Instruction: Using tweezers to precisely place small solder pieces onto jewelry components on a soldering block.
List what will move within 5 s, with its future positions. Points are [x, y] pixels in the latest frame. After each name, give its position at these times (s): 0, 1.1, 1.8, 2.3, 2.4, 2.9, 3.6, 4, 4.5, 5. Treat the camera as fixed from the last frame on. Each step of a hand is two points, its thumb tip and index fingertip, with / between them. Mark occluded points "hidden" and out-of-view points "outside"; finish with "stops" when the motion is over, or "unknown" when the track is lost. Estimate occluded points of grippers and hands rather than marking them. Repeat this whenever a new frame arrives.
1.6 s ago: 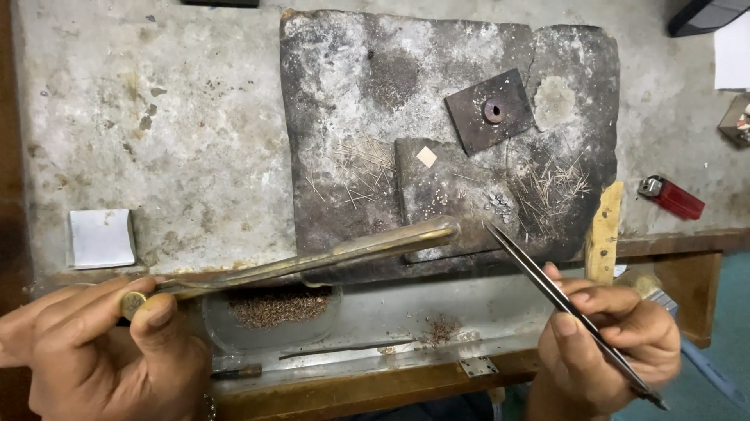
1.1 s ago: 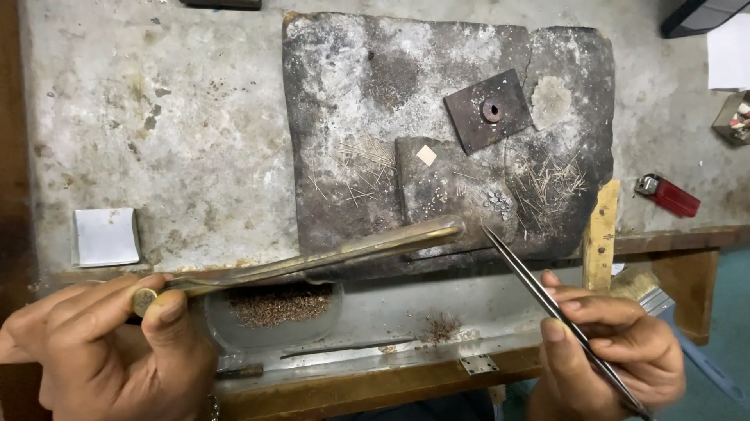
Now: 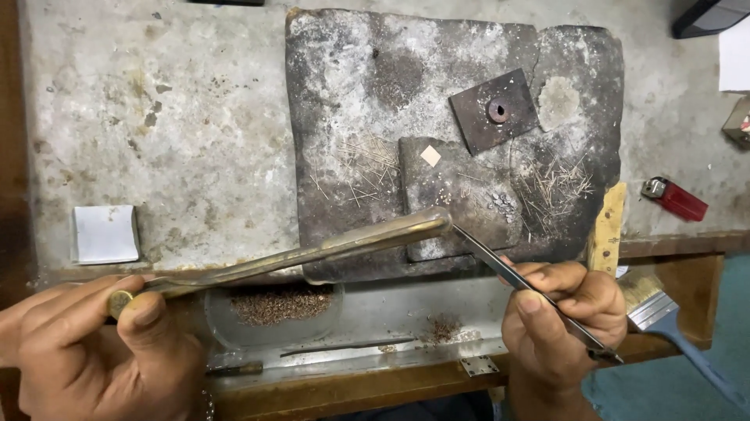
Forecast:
brass soldering torch: [285, 258] [290, 260] [283, 262] [297, 264] [299, 265] [305, 263] [307, 258] stops
long steel tweezers: [537, 294] [532, 292] [555, 274] [555, 273] [570, 287] [566, 312] [558, 302] [556, 287] stops
left hand: [144, 288]/[130, 291] [152, 289]/[133, 292] [142, 290]/[126, 292] [161, 286]/[140, 292] [163, 285]/[141, 292] [170, 283]/[147, 290] [170, 283]/[143, 285] [184, 281]/[153, 280] stops
right hand: [528, 300]/[564, 310] [521, 294]/[555, 302] [553, 285]/[588, 292] [552, 289]/[591, 296] [563, 299]/[603, 310] [549, 316]/[591, 332] [547, 305]/[587, 317] [543, 288]/[579, 291] stops

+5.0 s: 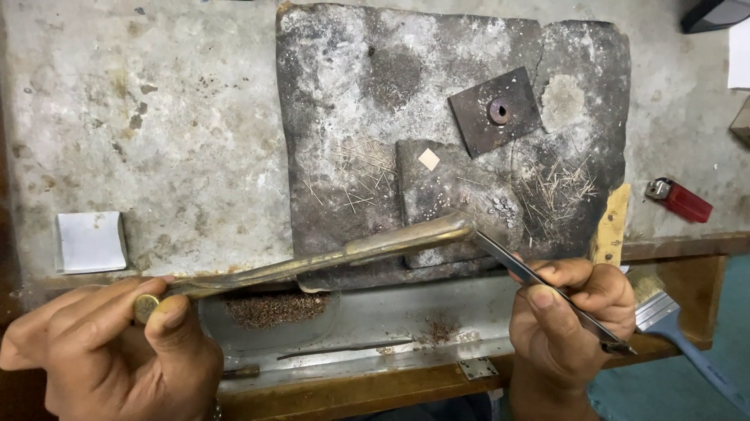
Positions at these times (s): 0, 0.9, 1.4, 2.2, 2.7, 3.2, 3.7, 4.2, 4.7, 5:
long steel tweezers: [553, 294] [554, 277] [551, 283] [613, 325] [554, 296] [551, 284] [545, 287] [545, 288] [559, 278] [557, 276]
right hand: [542, 296]/[579, 299] [546, 290]/[589, 301] [546, 300]/[590, 308] [582, 328]/[638, 347] [547, 303]/[590, 312] [542, 290]/[577, 294] [537, 290]/[569, 295] [537, 292]/[570, 296] [556, 285]/[592, 292] [551, 290]/[592, 297]

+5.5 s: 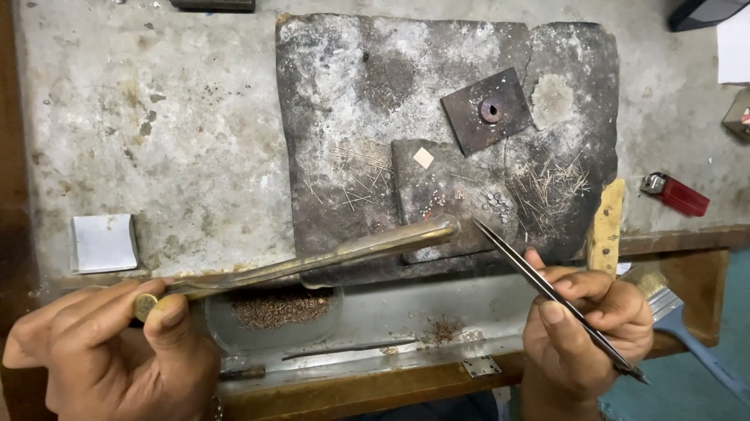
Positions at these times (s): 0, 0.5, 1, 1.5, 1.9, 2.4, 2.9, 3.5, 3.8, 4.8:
brass soldering torch: [300, 264] [306, 258] [285, 259] [266, 262] [284, 266] [291, 264] [293, 261] [295, 262] [295, 261] [291, 273]
long steel tweezers: [559, 301] [567, 322] [545, 292] [514, 343] [515, 344] [548, 297] [536, 281] [538, 283] [538, 284] [556, 270]
left hand: [169, 291]/[143, 292] [173, 289]/[144, 293] [141, 293]/[135, 291] [122, 297]/[112, 301] [140, 299]/[118, 299] [149, 295]/[122, 304] [155, 293]/[127, 300] [158, 292]/[125, 298] [159, 293]/[127, 296] [155, 295]/[144, 296]
right hand: [552, 311]/[589, 321] [554, 335]/[599, 349] [539, 305]/[579, 310] [514, 368]/[545, 384] [537, 381]/[558, 386] [535, 304]/[575, 312] [528, 286]/[561, 288] [527, 286]/[560, 286] [526, 286]/[559, 287] [550, 281]/[586, 287]

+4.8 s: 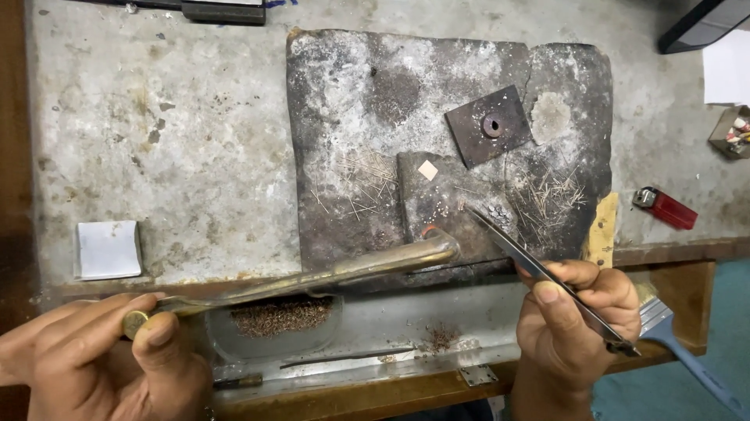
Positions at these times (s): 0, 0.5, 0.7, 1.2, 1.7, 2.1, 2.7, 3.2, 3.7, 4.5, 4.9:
brass soldering torch: [295, 282] [297, 281] [296, 281] [296, 279] [296, 278] [296, 277] [296, 274] [291, 266] [297, 266] [296, 266] [285, 265]
long steel tweezers: [553, 281] [548, 283] [549, 284] [558, 314] [556, 325] [553, 318] [569, 327] [543, 291] [534, 287] stops
left hand: [162, 303]/[149, 304] [166, 306]/[142, 305] [165, 307]/[142, 303] [168, 300]/[163, 305] [168, 304]/[155, 302] [167, 302]/[142, 310] [169, 296]/[153, 300] [158, 302]/[131, 303] [164, 295]/[134, 300] [160, 301]/[136, 292] [148, 302]/[124, 306]
right hand: [547, 291]/[583, 297] [541, 298]/[580, 305] [545, 300]/[583, 305] [542, 322]/[583, 334] [541, 333]/[582, 345] [534, 330]/[576, 340] [548, 337]/[587, 345] [536, 299]/[572, 303] [526, 293]/[558, 294] stops

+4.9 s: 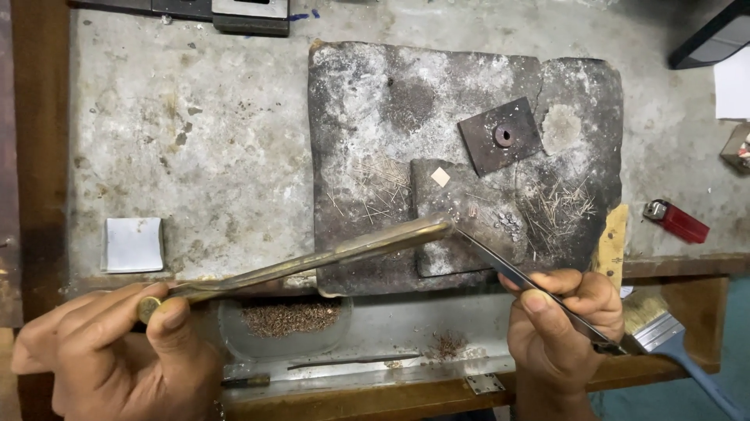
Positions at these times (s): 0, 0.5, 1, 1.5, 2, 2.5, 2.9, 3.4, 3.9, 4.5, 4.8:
brass soldering torch: [299, 264] [290, 271] [295, 272] [279, 268] [303, 274] [310, 269] stops
long steel tweezers: [539, 291] [566, 286] [568, 294] [569, 323] [559, 339] [554, 301] [549, 296] stops
left hand: [170, 294]/[146, 297] [166, 293]/[162, 296] [167, 297]/[154, 296] [150, 298]/[141, 300] [174, 299]/[149, 302] [185, 295]/[158, 296] [192, 289]/[177, 289] [189, 291]/[167, 290] [188, 295]/[158, 294] stops
right hand: [536, 301]/[569, 303] [565, 296]/[599, 304] [560, 308]/[600, 317] [559, 335]/[597, 345] [543, 346]/[585, 362] [546, 310]/[585, 316] [538, 300]/[571, 302] stops

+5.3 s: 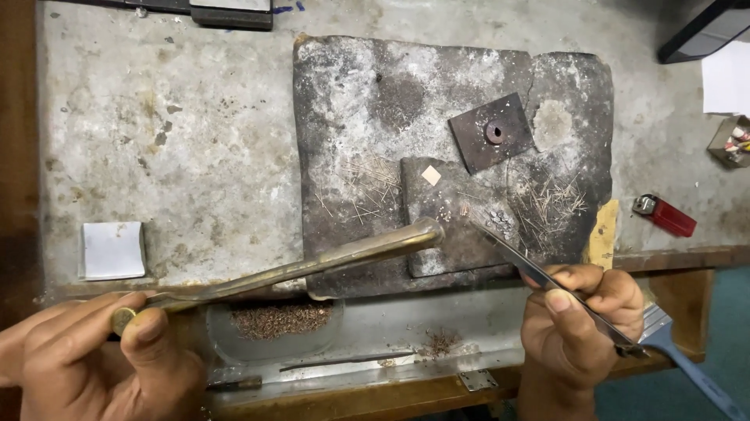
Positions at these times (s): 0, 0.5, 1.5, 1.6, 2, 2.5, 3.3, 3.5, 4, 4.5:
brass soldering torch: [282, 272] [285, 274] [307, 272] [304, 267] [305, 270] [306, 273] [291, 276] stops
long steel tweezers: [559, 290] [554, 286] [542, 337] [544, 312] [544, 298] [541, 296] [549, 285] [553, 284] [551, 287] [557, 309]
left hand: [150, 305]/[142, 307] [149, 305]/[135, 307] [185, 302]/[164, 304] [178, 302]/[147, 305] [181, 300]/[154, 300] [176, 296]/[167, 297] [156, 305]/[140, 303] [158, 302]/[140, 303] [157, 303]/[140, 305] [166, 297]/[150, 304]
right hand: [557, 299]/[592, 302] [548, 296]/[585, 306] [530, 343]/[571, 358] [533, 322]/[572, 332] [531, 302]/[564, 305] [530, 300]/[561, 301] [553, 297]/[581, 298] [553, 294]/[585, 298] [545, 299]/[584, 309] [550, 320]/[590, 333]

